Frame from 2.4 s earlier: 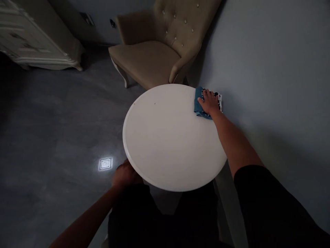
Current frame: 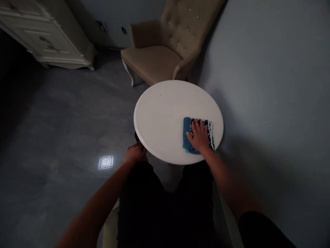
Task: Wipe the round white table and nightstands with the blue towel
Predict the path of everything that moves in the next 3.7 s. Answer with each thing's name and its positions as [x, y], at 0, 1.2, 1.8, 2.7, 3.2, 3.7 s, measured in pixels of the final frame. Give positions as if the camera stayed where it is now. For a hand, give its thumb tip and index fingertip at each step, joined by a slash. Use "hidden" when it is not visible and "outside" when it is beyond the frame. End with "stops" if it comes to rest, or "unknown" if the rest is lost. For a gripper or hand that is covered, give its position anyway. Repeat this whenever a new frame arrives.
blue patterned towel: [198, 136] [192, 88] [193, 134] [188, 90] [188, 101] [185, 158]
right hand: [187, 132]/[191, 121] [186, 79]/[194, 81] [182, 131]/[187, 121] [180, 85]/[185, 81] [179, 95]/[184, 90] [172, 157]/[175, 140]

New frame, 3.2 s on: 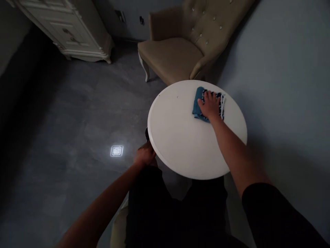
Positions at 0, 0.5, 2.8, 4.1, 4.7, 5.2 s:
blue patterned towel: [209, 105] [202, 175] [193, 94] [182, 136] [182, 89] [174, 137]
right hand: [199, 99]/[205, 92] [187, 171]/[193, 153] [183, 86]/[190, 81] [167, 134]/[172, 120] [171, 81]/[178, 77] [159, 136]/[162, 121]

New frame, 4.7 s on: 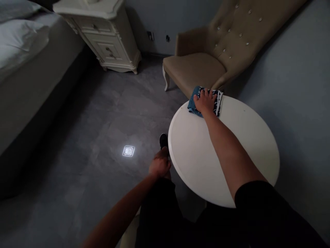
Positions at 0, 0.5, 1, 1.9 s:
blue patterned towel: [205, 103] [196, 153] [192, 153] [182, 136]
right hand: [196, 94]/[202, 91] [181, 149]/[184, 134] [176, 150]/[180, 135] [167, 135]/[171, 123]

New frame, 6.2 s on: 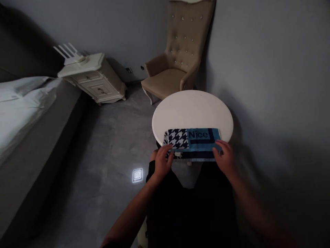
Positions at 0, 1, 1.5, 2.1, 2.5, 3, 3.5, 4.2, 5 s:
blue patterned towel: [192, 144] [190, 129] [185, 102] [188, 95] [204, 100] [212, 123] [195, 146] [174, 132] [176, 100]
right hand: [214, 148]/[213, 142] [190, 130]/[194, 121] [186, 101]/[190, 95] [189, 93]/[192, 88] [206, 99]/[210, 93] [215, 122]/[219, 115] [199, 148]/[204, 139] [173, 133]/[177, 123] [175, 98]/[179, 93]

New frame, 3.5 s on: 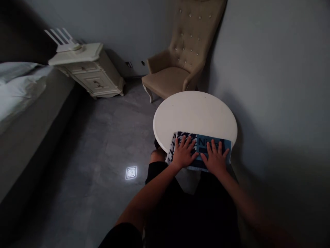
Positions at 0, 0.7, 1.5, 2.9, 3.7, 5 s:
blue patterned towel: [199, 151] [177, 135] [179, 101] [218, 122] [195, 153] [182, 101]
left hand: [198, 153]/[195, 140] [171, 135]/[169, 125] [177, 99]/[173, 93] [222, 122]/[218, 113] [193, 156]/[190, 143] [179, 100]/[176, 94]
right hand: [202, 152]/[207, 143] [176, 135]/[181, 125] [179, 99]/[183, 93] [225, 122]/[232, 117] [199, 157]/[205, 147] [183, 100]/[187, 94]

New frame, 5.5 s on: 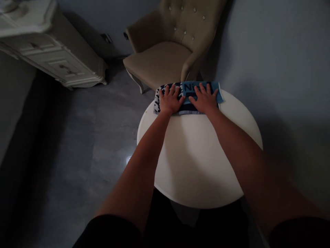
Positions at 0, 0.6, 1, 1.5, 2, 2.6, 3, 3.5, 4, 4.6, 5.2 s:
blue patterned towel: [187, 98] [197, 160] [205, 195] [210, 134] [207, 95] [225, 123] [226, 175] [219, 195] [219, 133] [205, 96] [199, 145]
left hand: [184, 95]/[178, 86] [192, 161]/[187, 143] [200, 197]/[195, 175] [207, 134]/[200, 118] [207, 92]/[201, 82] [225, 122]/[218, 108] [228, 178]/[220, 156] [221, 201]/[213, 176] [220, 134]/[210, 118] [205, 94]/[198, 85] [197, 147]/[192, 130]
right hand: [189, 96]/[196, 86] [201, 161]/[206, 144] [209, 196]/[212, 174] [212, 132]/[217, 119] [210, 93]/[216, 82] [229, 122]/[234, 110] [234, 176]/[239, 158] [225, 193]/[229, 171] [221, 130]/[227, 117] [206, 93]/[214, 86] [201, 144]/[209, 130]

